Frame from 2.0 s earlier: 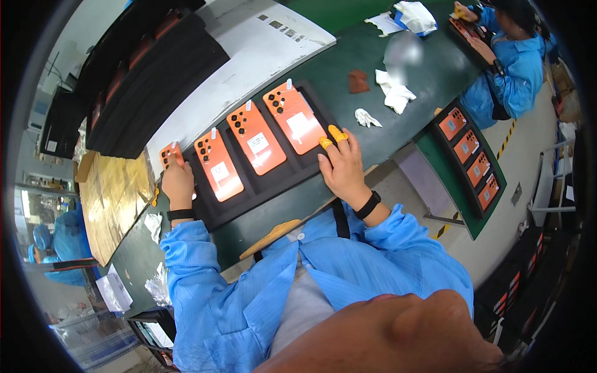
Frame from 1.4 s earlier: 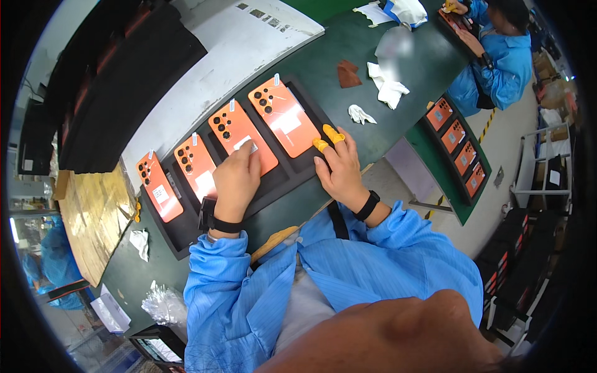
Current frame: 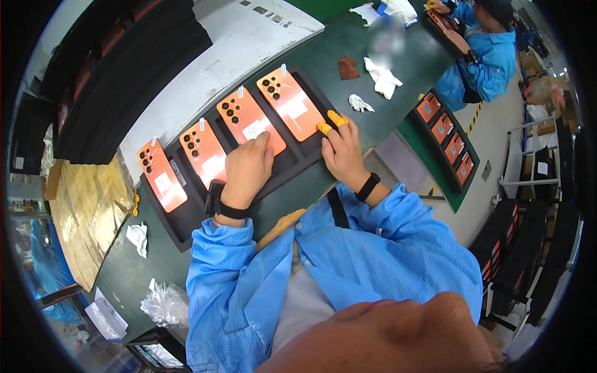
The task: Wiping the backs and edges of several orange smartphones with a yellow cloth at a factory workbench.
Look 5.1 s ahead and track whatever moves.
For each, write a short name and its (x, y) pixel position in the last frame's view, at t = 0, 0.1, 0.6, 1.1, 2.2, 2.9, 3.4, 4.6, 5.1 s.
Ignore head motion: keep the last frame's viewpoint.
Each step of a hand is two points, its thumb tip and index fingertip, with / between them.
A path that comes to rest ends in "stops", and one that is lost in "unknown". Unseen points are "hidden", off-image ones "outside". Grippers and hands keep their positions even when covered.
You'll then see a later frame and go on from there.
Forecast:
left hand: (269, 149)/(267, 135) (270, 148)/(267, 135) (269, 146)/(267, 133) (269, 144)/(268, 134) (272, 146)/(270, 134) (271, 149)/(270, 134) (272, 149)/(271, 134) (232, 249)/(227, 240) (241, 279)/(239, 268)

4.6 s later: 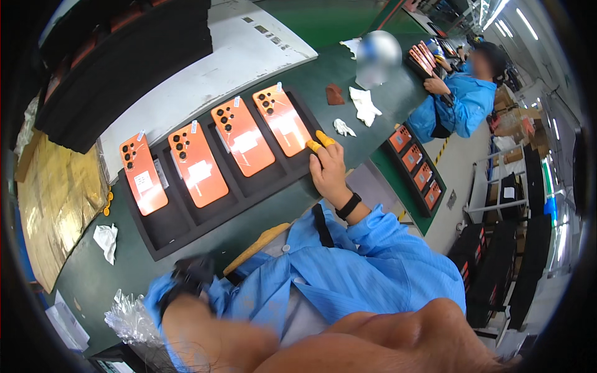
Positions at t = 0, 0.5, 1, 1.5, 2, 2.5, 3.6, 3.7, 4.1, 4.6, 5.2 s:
left hand: (211, 262)/(205, 253) (220, 295)/(217, 283) (236, 295)/(238, 281) (238, 315)/(247, 299) (259, 313)/(275, 294) (241, 178)/(235, 166) (123, 152)/(122, 148) (121, 153)/(120, 148) (129, 151)/(126, 148) (129, 154)/(125, 149) (299, 199)/(293, 185)

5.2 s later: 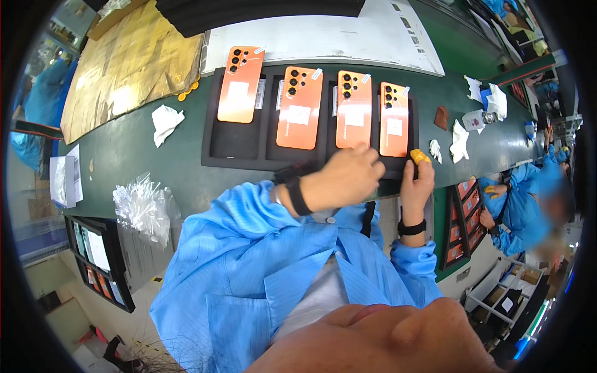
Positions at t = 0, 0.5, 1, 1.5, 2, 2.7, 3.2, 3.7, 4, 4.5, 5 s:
clear protective films: (394, 119) (394, 119) (394, 119) (407, 181) (399, 160) (362, 108) (359, 117) (357, 112) (357, 114) (358, 112) (347, 136)
left hand: (372, 186)/(374, 171) (379, 183)/(394, 165) (379, 185)/(393, 167) (378, 180)/(390, 162) (374, 196)/(385, 181) (361, 184)/(367, 163) (363, 185)/(371, 165) (355, 181)/(362, 157) stops
right hand: (410, 162)/(414, 155) (410, 92)/(413, 86) (411, 102)/(414, 101) (426, 208)/(427, 200) (432, 122)/(431, 108) (384, 79)/(386, 79) (406, 84)/(404, 75) (384, 80)/(385, 79) (383, 80)/(392, 63) (376, 77)/(379, 70) (378, 157)/(382, 156)

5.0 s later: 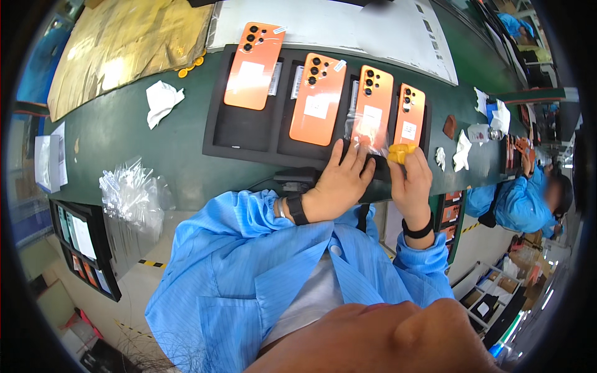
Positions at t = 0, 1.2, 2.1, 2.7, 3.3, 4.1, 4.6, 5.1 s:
clear protective films: (368, 137) (358, 168) (356, 170) (334, 163) (338, 145) (337, 139) (336, 144) (328, 152)
left hand: (359, 183)/(370, 159) (336, 158)/(337, 144) (349, 171)/(362, 162) (323, 150)/(324, 147) (325, 134)/(324, 133) (317, 126)/(319, 114) (316, 129)/(321, 94) (298, 129)/(316, 121)
right hand: (392, 161)/(396, 160) (396, 206)/(404, 205) (396, 177)/(407, 144) (367, 143)/(375, 123) (361, 71)/(364, 59) (356, 65)/(360, 53) (341, 152)/(342, 145) (351, 173)/(366, 151)

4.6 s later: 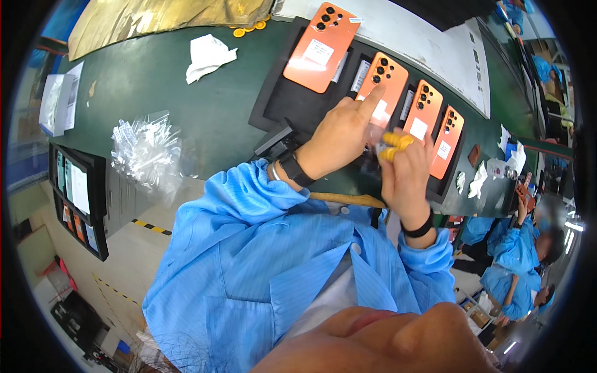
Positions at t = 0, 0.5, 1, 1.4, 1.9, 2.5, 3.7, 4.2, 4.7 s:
clear protective films: (376, 145) (367, 150) (349, 146) (352, 124) (332, 75) (327, 84) (143, 136) (148, 151) (148, 151)
left hand: (365, 126)/(380, 94) (348, 122)/(368, 118) (351, 128)/(363, 124) (341, 102)/(350, 93) (308, 71)/(318, 59) (310, 74)/(324, 48) (135, 137)/(116, 134) (135, 130)/(90, 131) (362, 151)/(359, 147)
right hand: (385, 154)/(389, 148) (389, 177)/(408, 160) (359, 124)/(382, 96) (378, 117)/(389, 97) (362, 26)/(368, 15) (335, 97)/(337, 86) (347, 86)/(336, 53) (440, 159)/(449, 146) (430, 183)/(432, 177)

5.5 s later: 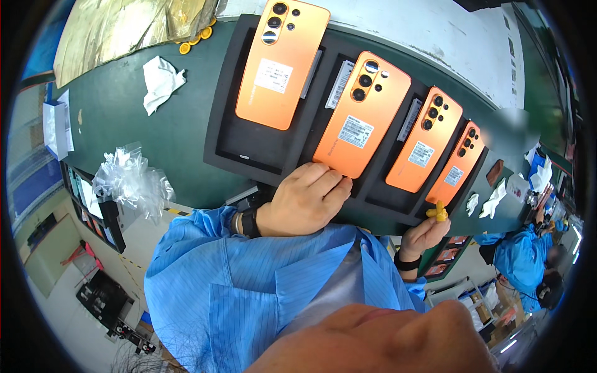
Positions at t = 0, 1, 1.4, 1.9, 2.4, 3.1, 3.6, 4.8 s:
small white wiping cloth: (472, 203) (472, 203) (473, 194) (474, 175) (429, 57) (477, 100) (474, 107) (451, 102)
left hand: (340, 193)/(349, 181) (333, 182)/(343, 173) (341, 182)/(340, 179) (358, 187)/(350, 183) (358, 196)/(352, 189) (353, 196)/(350, 185) stops
right hand: (436, 217)/(439, 202) (427, 210)/(428, 207) (470, 197)/(479, 196) (471, 176)/(475, 171) (434, 63)/(438, 58) (478, 99)/(484, 97) (477, 108)/(479, 107) (459, 117)/(457, 110)

